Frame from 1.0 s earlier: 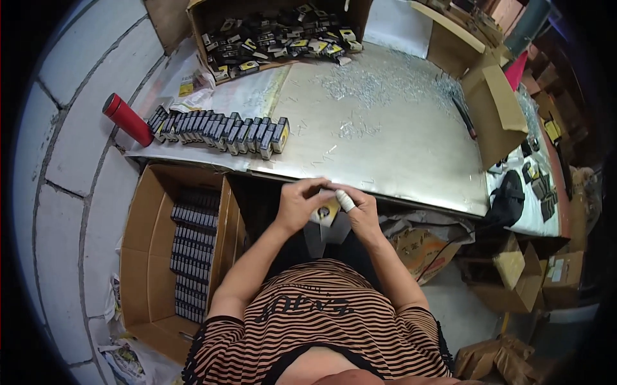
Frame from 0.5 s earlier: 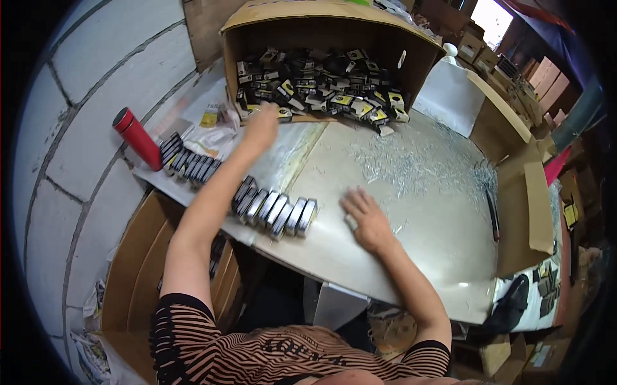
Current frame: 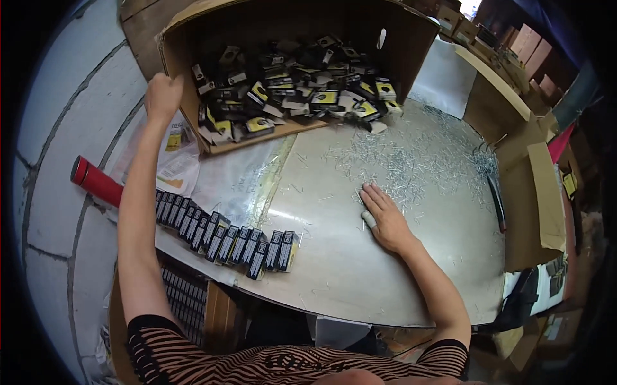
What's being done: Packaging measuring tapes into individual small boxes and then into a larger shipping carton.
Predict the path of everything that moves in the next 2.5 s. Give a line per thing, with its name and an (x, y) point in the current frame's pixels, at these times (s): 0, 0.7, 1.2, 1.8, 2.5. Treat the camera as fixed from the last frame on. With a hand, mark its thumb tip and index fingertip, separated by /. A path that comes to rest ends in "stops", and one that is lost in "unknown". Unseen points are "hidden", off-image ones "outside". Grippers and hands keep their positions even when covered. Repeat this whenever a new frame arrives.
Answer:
small yellow and black box: hidden (210, 118) (219, 97) (286, 337) (321, 352)
bunch of metal paper clips: hidden (392, 208) (389, 251) (380, 266) (327, 356)
left hand: (185, 77)/(176, 83) (203, 117)/(195, 120) (215, 100)/(209, 97) (284, 343)/(284, 332) (316, 359)/(328, 340)
right hand: (366, 215)/(364, 191) (380, 248)/(366, 217) (426, 266)/(431, 240) (405, 264)/(410, 246) (358, 353)/(347, 343)

